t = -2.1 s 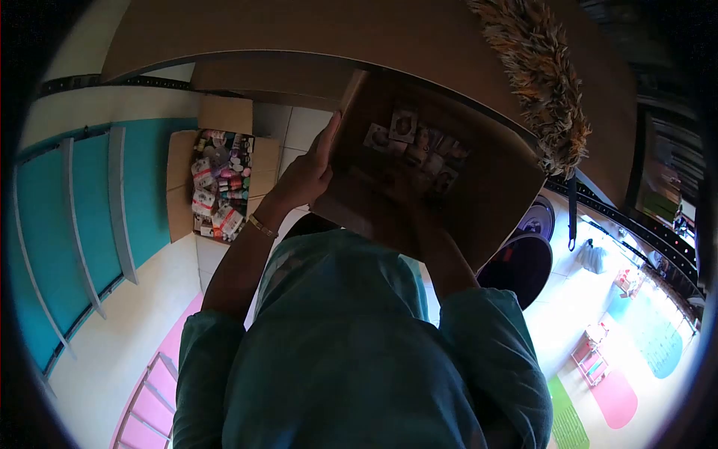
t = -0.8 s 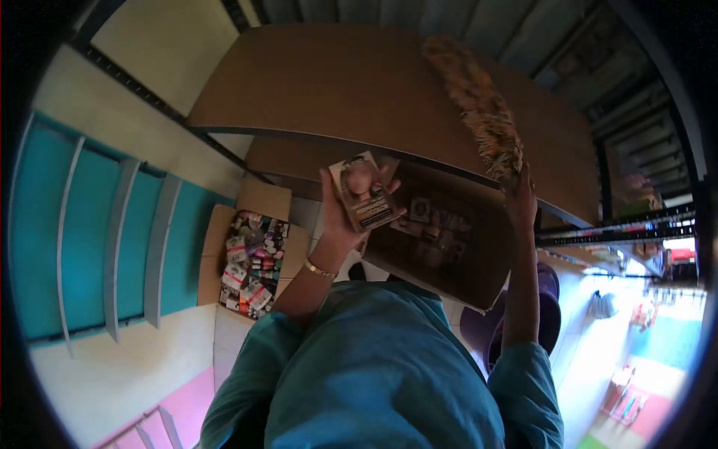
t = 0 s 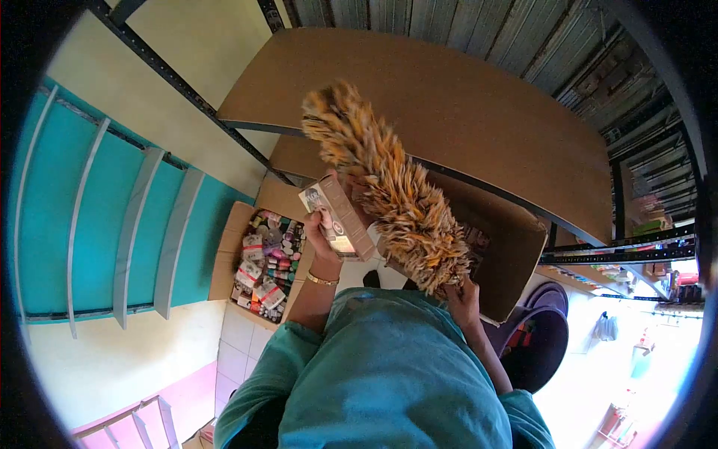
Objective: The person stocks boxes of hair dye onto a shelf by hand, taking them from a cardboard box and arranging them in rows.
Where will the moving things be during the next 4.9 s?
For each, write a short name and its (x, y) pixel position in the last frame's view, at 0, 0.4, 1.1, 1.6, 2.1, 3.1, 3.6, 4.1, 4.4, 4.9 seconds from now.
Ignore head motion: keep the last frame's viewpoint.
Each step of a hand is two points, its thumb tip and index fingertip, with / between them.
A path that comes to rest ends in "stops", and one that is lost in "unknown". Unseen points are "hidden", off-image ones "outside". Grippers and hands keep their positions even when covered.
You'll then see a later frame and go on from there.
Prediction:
orange feather duster: (390, 193) (400, 164) (368, 224) (375, 233) (546, 168) (538, 147) stops
gold Implora hair dye box: (338, 218) (341, 203) hidden hidden (362, 202) (571, 194) hidden hidden hidden hidden
left hand: (307, 210)/(320, 195) (314, 199)/(332, 179) (290, 202)/(325, 174) (322, 198)/(341, 187) (332, 184)/(355, 188) (511, 191)/(502, 129) (425, 147)/(420, 111) (404, 167)/(404, 148) (395, 187)/(402, 176) (397, 179)/(405, 168)
right hand: (447, 290)/(448, 281) (454, 284)/(455, 278) (450, 296)/(449, 282) (448, 294)/(447, 284) (567, 224)/(575, 206) (566, 234)/(591, 183) unknown

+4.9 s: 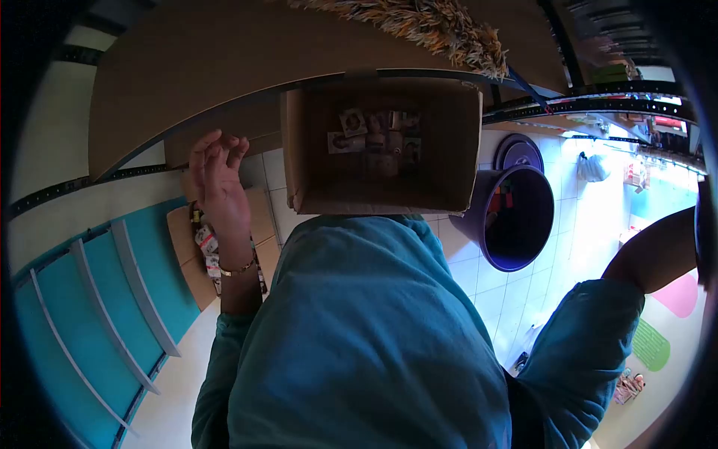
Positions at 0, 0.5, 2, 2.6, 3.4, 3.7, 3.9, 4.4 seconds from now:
left hand: (212, 154)/(216, 134) (184, 168)/(183, 152) (195, 171)/(191, 159) (192, 172)/(192, 155) (244, 180)/(240, 164) (237, 198)/(234, 185) (231, 201)/(227, 189) (266, 214)/(266, 193)

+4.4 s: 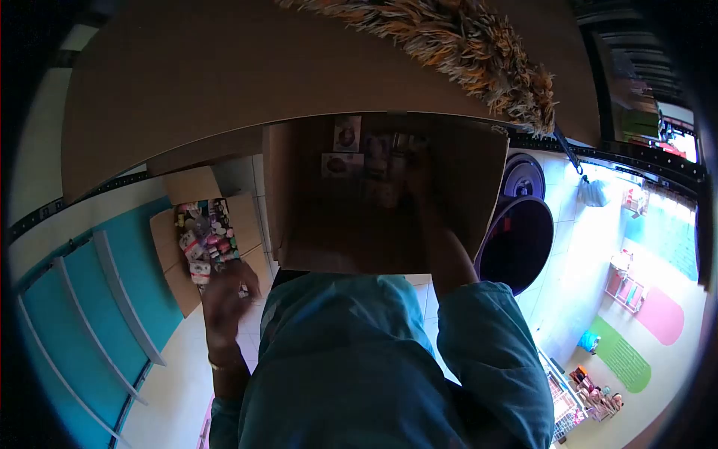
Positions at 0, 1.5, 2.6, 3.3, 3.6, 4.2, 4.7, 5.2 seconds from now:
orange feather duster: (454, 39) (454, 39) (454, 39) (412, 12) (298, 153) (284, 122) (261, 157) (223, 197)
pink Implora hair dye box: hidden hidden (353, 270) (216, 246) (186, 252) (136, 279) (119, 293) (104, 305)
left hand: (245, 309)/(243, 286) (346, 419)/(365, 398) (345, 281)/(349, 246) (193, 258)/(223, 221) (173, 261)/(188, 226) (116, 295)/(117, 254) (145, 301)/(128, 246) (124, 320)/(133, 317)
right hand: (405, 162)/(407, 150) (371, 178)/(374, 174) (377, 261)/(367, 234) (475, 123)/(494, 97) (392, 272)/(395, 248) (366, 292)/(365, 276) (406, 297)/(406, 275) (400, 303)/(402, 275)

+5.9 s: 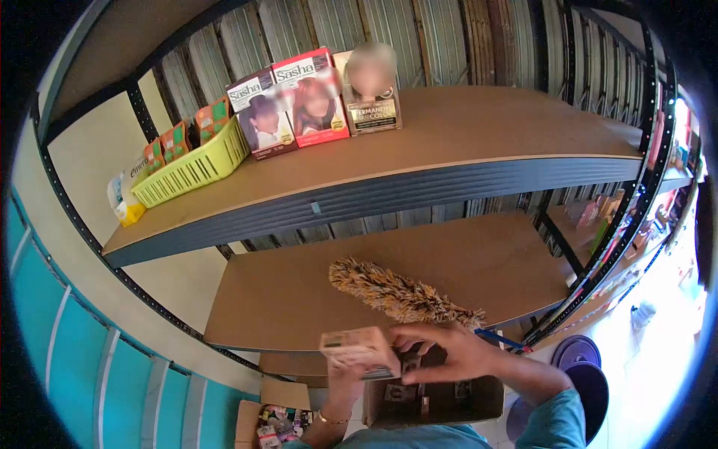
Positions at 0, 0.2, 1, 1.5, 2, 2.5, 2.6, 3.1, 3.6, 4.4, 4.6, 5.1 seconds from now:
pink Implora hair dye box: (360, 352) (402, 326) (405, 80) (400, 83) hidden hidden hidden hidden hidden hidden hidden hidden
Miranda hair dye box: (464, 387) (464, 387) (464, 387) (464, 387) (464, 387) (464, 387) (464, 387) (464, 387) (464, 387) (438, 389) (418, 401) (352, 382)
left hand: (351, 371)/(350, 344) (372, 358)/(366, 312) (318, 373)/(322, 358) (317, 374)/(318, 356) unknown
right hand: (412, 363)/(400, 326) (454, 343)/(443, 290) (421, 57)/(415, 48) (398, 43)/(387, 53) (393, 47)/(376, 56) (392, 48)/(381, 55) (393, 47)/(383, 57) (525, 265)/(506, 245) (462, 385)/(462, 382) (439, 378)/(437, 372) (420, 384)/(417, 376) (464, 320)/(467, 306)

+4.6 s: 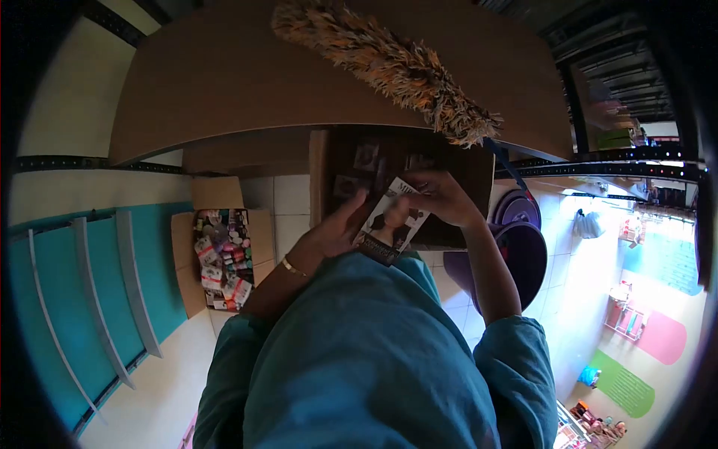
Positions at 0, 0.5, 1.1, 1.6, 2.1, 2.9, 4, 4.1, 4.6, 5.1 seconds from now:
orange feather duster: (398, 67) (401, 70) (422, 87) (422, 87) (422, 87) (422, 87) (360, 106) (301, 111) (345, 82) (257, 186)
Miranda hair dye box: (392, 220) (294, 182) (294, 216) (390, 202) (411, 201) hidden (415, 202) stops
pink Implora hair dye box: (383, 208) (383, 208) (403, 199) (422, 190) (439, 214) (398, 210) (201, 221) (191, 237) (147, 266) (182, 224)
left hand: (361, 188)/(395, 198) (267, 185)/(311, 163) (306, 220)/(301, 193) (386, 212)/(381, 196) (414, 197)/(417, 195) (384, 214)/(412, 202) (235, 227)/(213, 183) (198, 235)/(199, 189) (144, 239)/(153, 178) (175, 207)/(204, 170)
right hand: (404, 198)/(399, 182) (483, 121)/(494, 104) (368, 199)/(375, 188) (431, 201)/(432, 193) (458, 218)/(457, 207) (458, 183)/(466, 148) (444, 228)/(441, 202) (424, 236)/(422, 211) (400, 228)/(392, 212) (410, 250)/(399, 232)

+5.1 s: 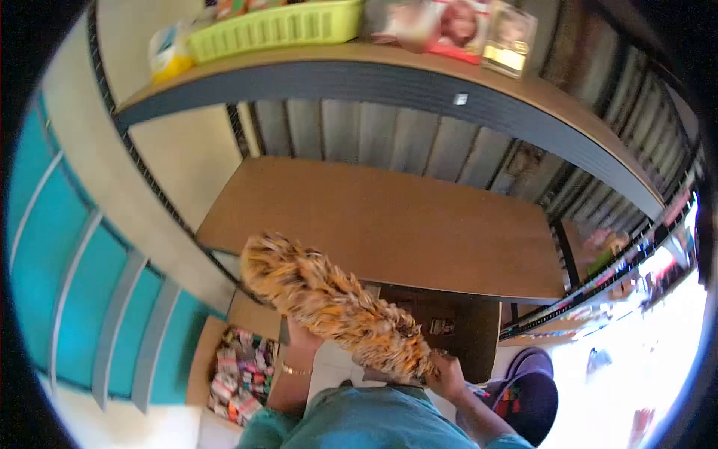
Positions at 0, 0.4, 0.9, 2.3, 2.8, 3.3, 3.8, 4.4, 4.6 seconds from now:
orange feather duster: (337, 309) (421, 231) (435, 239) stops
pink Implora hair dye box: (334, 291) (362, 281) (527, 251) (504, 46) (500, 44) (499, 46) (499, 45) (495, 40) (495, 40)
left hand: (289, 295)/(319, 281) (361, 281)/(376, 257) (558, 276)/(518, 170) (420, 252)/(337, 218) (401, 245)/(337, 208) (398, 250)/(335, 214) (395, 253)/(335, 217) (398, 272)/(358, 227) unknown
right hand: (437, 363)/(431, 350) (465, 275)/(469, 255) (601, 254)/(601, 207) (527, 24)/(513, 19) (525, 17)/(508, 18) (527, 16)/(505, 20) (525, 17)/(502, 21) (575, 18)/(559, 21) unknown

